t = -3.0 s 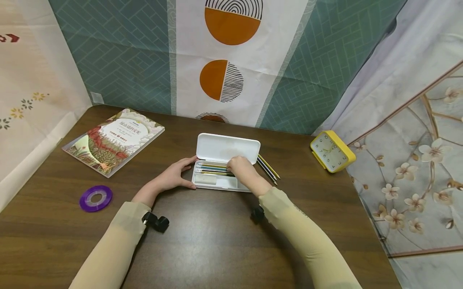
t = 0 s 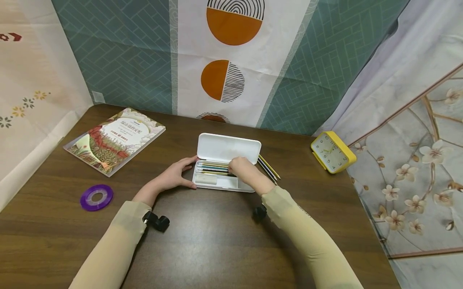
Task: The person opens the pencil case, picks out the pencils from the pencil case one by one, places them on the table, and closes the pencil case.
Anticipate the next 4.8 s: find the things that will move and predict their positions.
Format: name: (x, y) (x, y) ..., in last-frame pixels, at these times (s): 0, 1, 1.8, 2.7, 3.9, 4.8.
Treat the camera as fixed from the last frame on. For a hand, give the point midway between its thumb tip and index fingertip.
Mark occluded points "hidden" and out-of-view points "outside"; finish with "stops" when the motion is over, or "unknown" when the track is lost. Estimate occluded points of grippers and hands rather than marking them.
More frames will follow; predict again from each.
dark green pencil: (224, 168) (224, 167) (225, 167) (255, 138) (270, 165) (271, 165)
right hand: (231, 172) (227, 173) (227, 173) (259, 144) (268, 161) (267, 162)

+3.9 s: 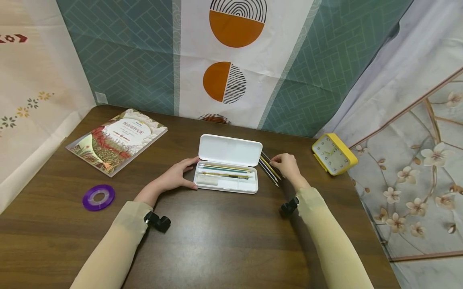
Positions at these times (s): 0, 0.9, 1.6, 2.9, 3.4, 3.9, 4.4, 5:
right hand: (269, 162) (268, 163) (268, 152) (228, 169) (227, 170) stops

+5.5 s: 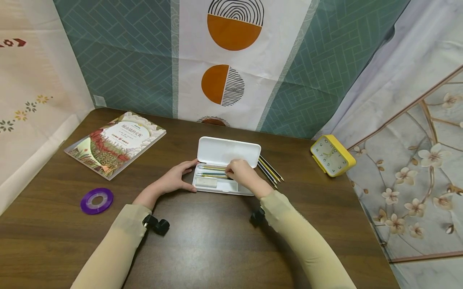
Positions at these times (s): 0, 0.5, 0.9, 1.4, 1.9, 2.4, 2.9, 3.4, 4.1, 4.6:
teal pencil: (224, 173) (227, 169) (234, 152) (266, 140) (268, 155) (271, 166) stops
right hand: (224, 174) (227, 166) (239, 154) (267, 144) (269, 157) (268, 161) (268, 162) (268, 161) (250, 144) (226, 167)

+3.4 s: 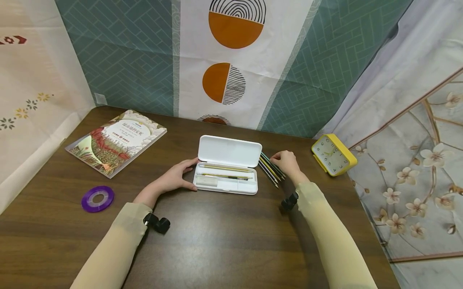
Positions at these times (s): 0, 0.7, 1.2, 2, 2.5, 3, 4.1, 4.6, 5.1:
yellow pencil: (224, 176) (224, 176) (224, 176) (225, 176) (225, 176) (224, 175) (225, 174) (227, 158) (259, 135)
right hand: (269, 159) (251, 143) (227, 166) (224, 174) (223, 176) (224, 175) (225, 174) (230, 159) (263, 141)

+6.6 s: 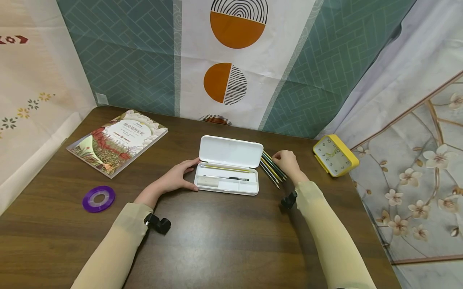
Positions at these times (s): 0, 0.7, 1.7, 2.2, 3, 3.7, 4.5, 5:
right hand: (271, 159) (271, 159) (238, 152) (226, 166) (227, 171) stops

